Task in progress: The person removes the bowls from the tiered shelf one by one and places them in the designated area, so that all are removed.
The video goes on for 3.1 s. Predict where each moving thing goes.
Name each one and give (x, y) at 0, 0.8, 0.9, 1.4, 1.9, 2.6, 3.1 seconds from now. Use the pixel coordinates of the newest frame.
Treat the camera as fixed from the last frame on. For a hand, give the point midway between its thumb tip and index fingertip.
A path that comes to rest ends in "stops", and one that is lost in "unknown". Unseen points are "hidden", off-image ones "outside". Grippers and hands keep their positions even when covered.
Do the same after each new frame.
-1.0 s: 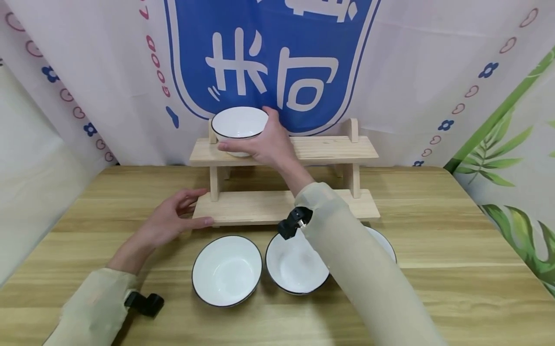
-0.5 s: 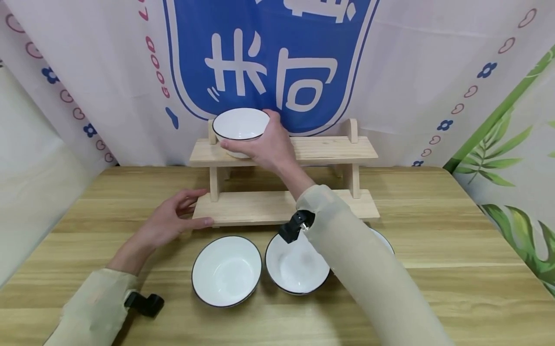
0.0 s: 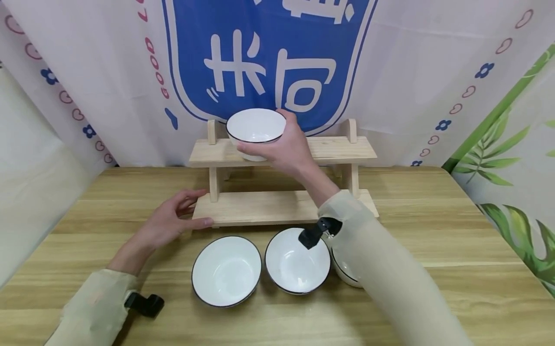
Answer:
white bowl with black rim: (257, 133) (294, 162) (300, 166) (333, 182) (374, 193) (423, 221) (425, 243)
right hand: (254, 125) (290, 158) (295, 163) (328, 179) (367, 191) (417, 221) (420, 239)

